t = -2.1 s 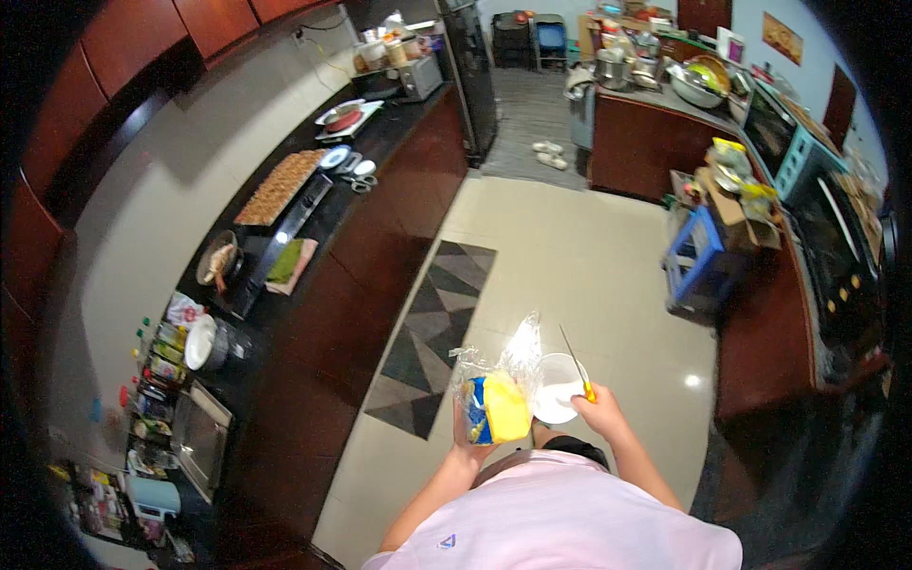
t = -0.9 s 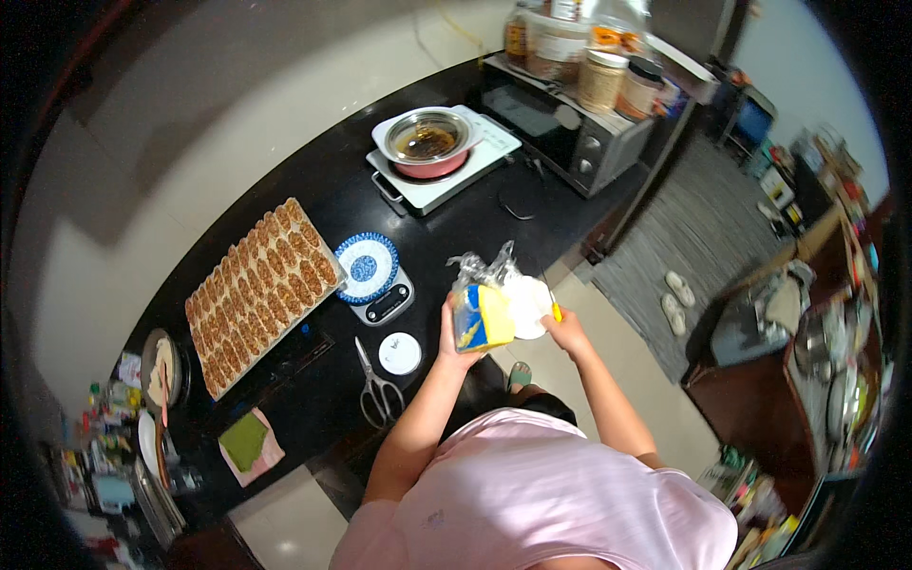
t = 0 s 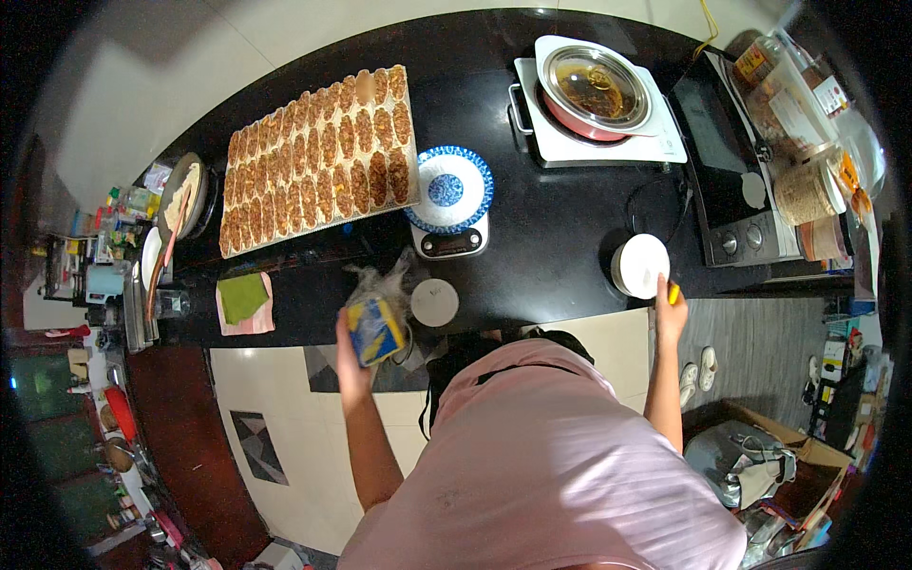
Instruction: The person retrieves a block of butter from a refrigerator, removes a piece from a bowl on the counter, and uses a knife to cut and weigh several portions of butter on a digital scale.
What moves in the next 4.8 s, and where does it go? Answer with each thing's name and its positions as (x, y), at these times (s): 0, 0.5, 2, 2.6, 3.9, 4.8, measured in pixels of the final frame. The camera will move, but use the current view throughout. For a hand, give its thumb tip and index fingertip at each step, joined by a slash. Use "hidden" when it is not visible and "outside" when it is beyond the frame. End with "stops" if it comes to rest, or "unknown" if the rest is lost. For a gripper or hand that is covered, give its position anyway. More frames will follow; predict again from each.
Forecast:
butter block in blue wrapper and clear plastic: (375, 328) (336, 307) (336, 307) (330, 316) (308, 338) (361, 312)
yellow-handled knife: (674, 282) (545, 211) (675, 251) (592, 207) (411, 287) (534, 284)
small white bowl: (643, 264) (643, 266) (643, 264) (548, 208) (539, 202) (539, 202)
digital kitchen scale: (452, 241) (452, 241) (538, 267) stops
blue-rimmed patterned plate: (446, 190) (446, 190) (535, 213) (535, 222) stops
kitchen scissors: (390, 320) (390, 320) (390, 320) (390, 320) (380, 323) (323, 320)
round white lidded container: (435, 302) (435, 302) (435, 302) (435, 302) (392, 290) hidden
left hand: (341, 313)/(358, 305) (336, 288)/(335, 294) (508, 236)/(499, 219) (321, 321)/(298, 323) (292, 357)/(302, 339) (333, 316)/(345, 304)
right hand: (659, 278)/(662, 284) (524, 213)/(525, 224) (662, 280)/(669, 283) (585, 219)/(590, 220) (411, 304)/(411, 280) (565, 303)/(562, 288)

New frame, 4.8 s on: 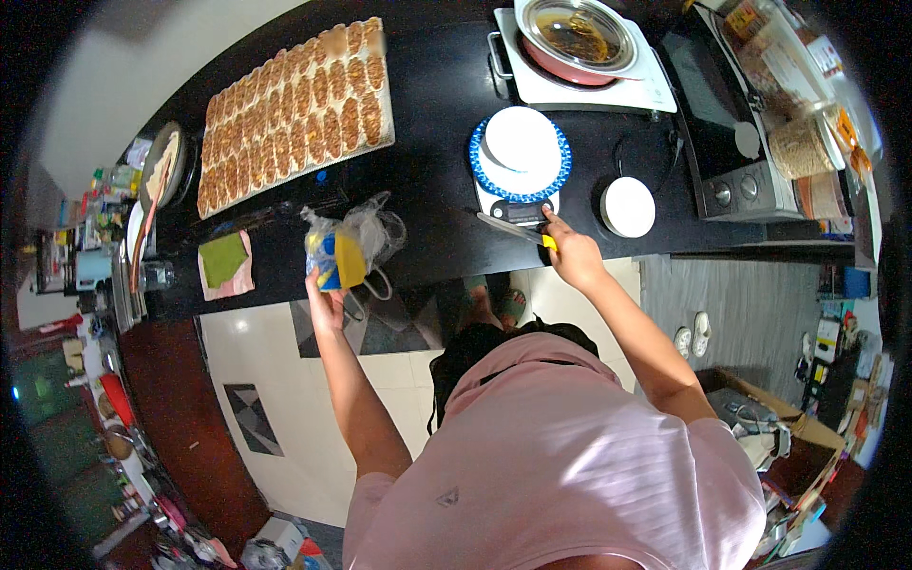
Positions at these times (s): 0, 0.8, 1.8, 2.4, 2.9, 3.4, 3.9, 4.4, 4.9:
butter block in blue wrapper and clear plastic: (336, 258) (318, 269) (404, 241) (416, 231) (405, 227) (408, 227) (409, 226) (409, 233) (409, 249)
yellow-handled knife: (519, 231) (378, 245) (464, 241) (492, 314) (445, 230) (421, 191) (504, 193) (442, 209) (464, 165)
left hand: (312, 268)/(325, 256) (288, 270)/(303, 260) (410, 259)/(375, 208) (389, 229)/(383, 218) (396, 258)/(378, 235) (384, 253)/(382, 241) (405, 255)/(380, 221) (397, 260)/(386, 213) (385, 270)/(386, 227)
right hand: (552, 250)/(548, 235) (374, 258)/(368, 254) (453, 245)/(456, 252) (487, 320)/(497, 329) (434, 265)/(440, 265) (444, 220)/(452, 203) (501, 221)/(512, 221) (449, 228)/(461, 214) (467, 198)/(475, 188)

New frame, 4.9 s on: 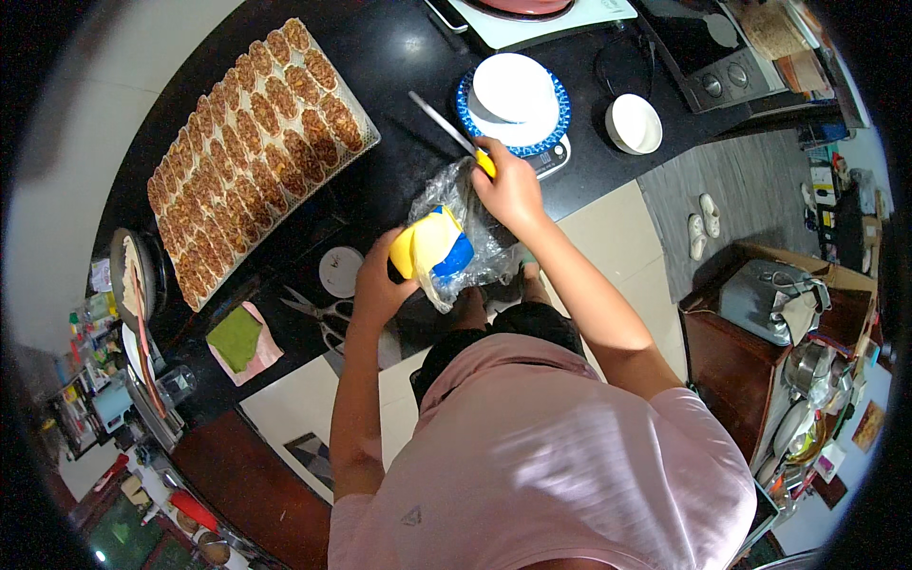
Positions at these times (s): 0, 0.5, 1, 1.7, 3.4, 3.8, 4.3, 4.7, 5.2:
butter block in blue wrapper and clear plastic: (432, 245) (430, 243) (426, 229) (434, 230) (430, 221) stops
yellow-handled knife: (457, 135) (417, 210) (489, 205) (501, 232) (473, 215) (479, 233) (472, 228) stops
left hand: (416, 277)/(398, 232) (419, 272)/(398, 225) (425, 260)/(398, 218) (417, 243)/(399, 211) (362, 273)/(369, 271) (400, 246)/(389, 225) (421, 260)/(386, 208) (432, 252)/(392, 204) (436, 255)/(392, 206)
right hand: (475, 169)/(479, 155) (451, 214)/(454, 203) (473, 223)/(491, 227) (490, 251)/(498, 252) (480, 250)/(490, 256) (492, 243)/(507, 250) (489, 245)/(505, 258) (483, 247)/(501, 263) (478, 241)/(498, 257)

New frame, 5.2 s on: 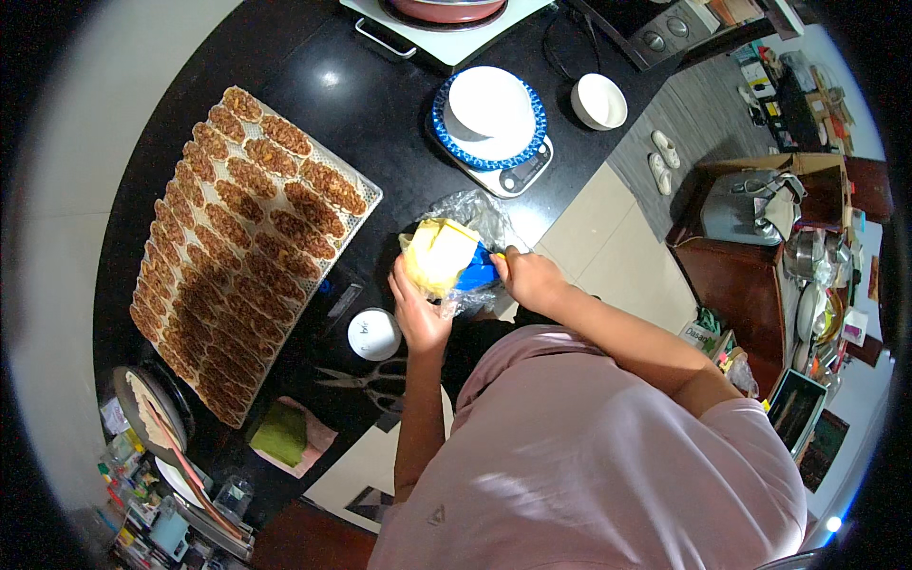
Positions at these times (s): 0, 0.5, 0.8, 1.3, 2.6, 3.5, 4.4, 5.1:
yellow-handled knife: (479, 247) (476, 242) (471, 240) (464, 237) (519, 226) (471, 237) (467, 232) (463, 231)
slice of butter: hidden (456, 224) (456, 224) (456, 224) (484, 93) (498, 115) stops
left hand: (461, 287)/(401, 255) (453, 291)/(401, 253) (450, 294)/(399, 253) (426, 267)/(420, 221) (486, 100)/(471, 88) (451, 298)/(389, 266) (458, 287)/(401, 256) (458, 286)/(402, 256)

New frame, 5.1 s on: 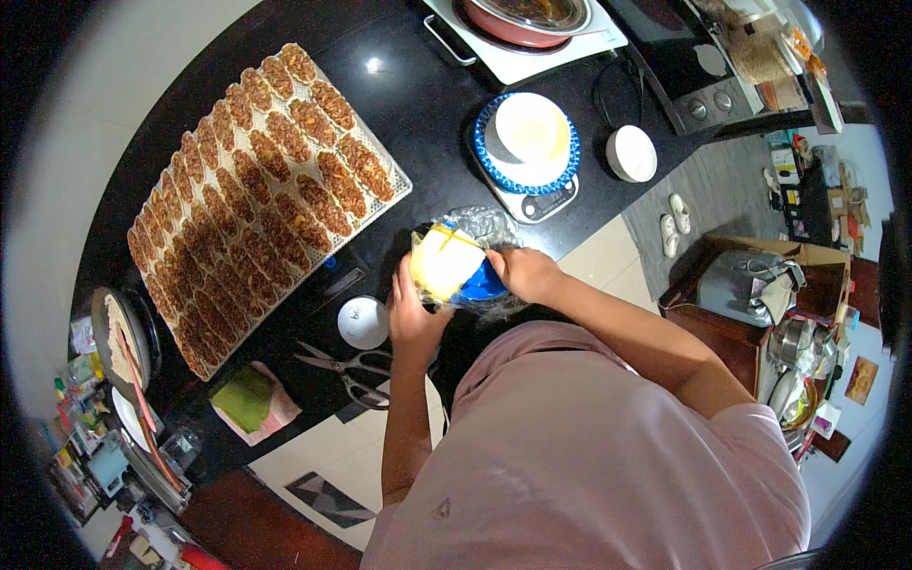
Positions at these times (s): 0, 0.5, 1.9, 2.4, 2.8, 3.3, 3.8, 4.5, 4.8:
butter block in blue wrapper and clear plastic: (450, 265) (468, 267) (480, 267) (480, 267) (446, 266) (447, 268) (447, 267) (444, 270) (461, 267)
yellow-handled knife: (473, 245) (468, 253) (546, 174) (555, 217) (492, 272) (490, 272) (483, 267) (475, 270) (472, 266)
slice of butter: (459, 235) (459, 235) (519, 119) (544, 133) stops
left hand: (456, 297)/(410, 254) (458, 266)/(454, 219) (536, 136)/(522, 119) (469, 232)/(448, 179) (452, 301)/(392, 242) (447, 302)/(401, 246) (447, 303)/(398, 247) (449, 304)/(396, 250) (461, 281)/(444, 227)
right hand: (487, 254)/(508, 274) (479, 259)/(497, 272) (567, 190)/(576, 205) (573, 227)/(571, 246) (523, 291)/(532, 295) (516, 297)/(530, 302) (498, 289)/(515, 299) (481, 286)/(498, 295) (484, 280)/(491, 295)

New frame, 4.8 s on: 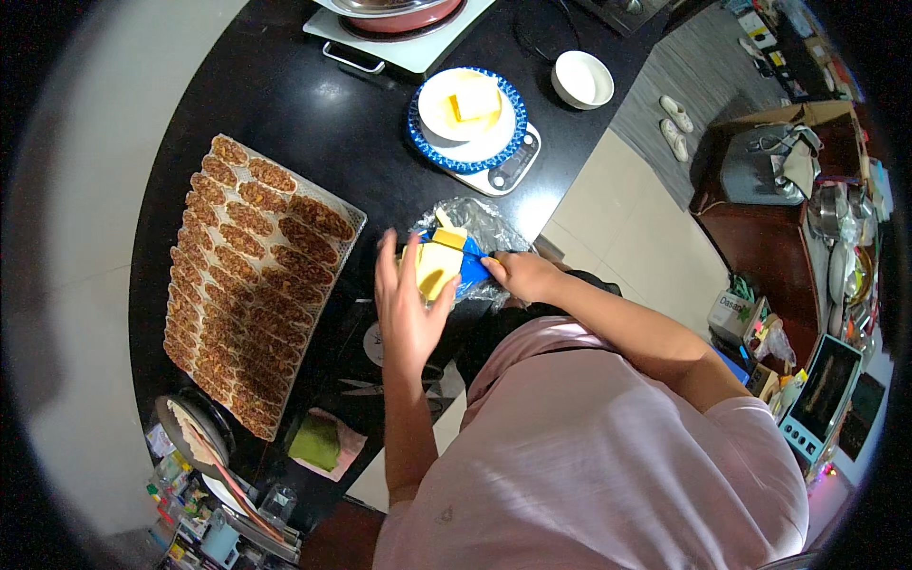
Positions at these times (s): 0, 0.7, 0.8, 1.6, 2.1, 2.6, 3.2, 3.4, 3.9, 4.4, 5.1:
yellow-handled knife: (470, 254) (500, 206) (488, 185) (529, 217) (536, 211) (470, 236) (449, 241) (454, 241) (454, 238) (451, 240) (444, 237)
slice of butter: (449, 238) (461, 191) (452, 153) (469, 101) stops
small sliver of butter: (443, 218) (443, 218) (443, 218) (432, 225) (430, 114) (441, 109) stops
left hand: (454, 278)/(415, 236) (463, 196)/(450, 183) (459, 152)/(443, 141) (437, 224)/(409, 227) (417, 125)/(399, 109) (458, 302)/(381, 286) (457, 290)/(397, 277) (457, 291)/(396, 278) (459, 290)/(398, 275) (459, 291)/(395, 277) (428, 244)/(412, 231)
right hand: (484, 264)/(500, 273) (510, 220)/(530, 220) (510, 196)/(529, 196) (561, 223)/(570, 234) (566, 214)/(577, 227) (503, 236)/(522, 242) (473, 243)/(505, 241) (474, 247)/(502, 241) (470, 246)/(499, 237) (467, 245)/(493, 243) (461, 241)/(488, 249)

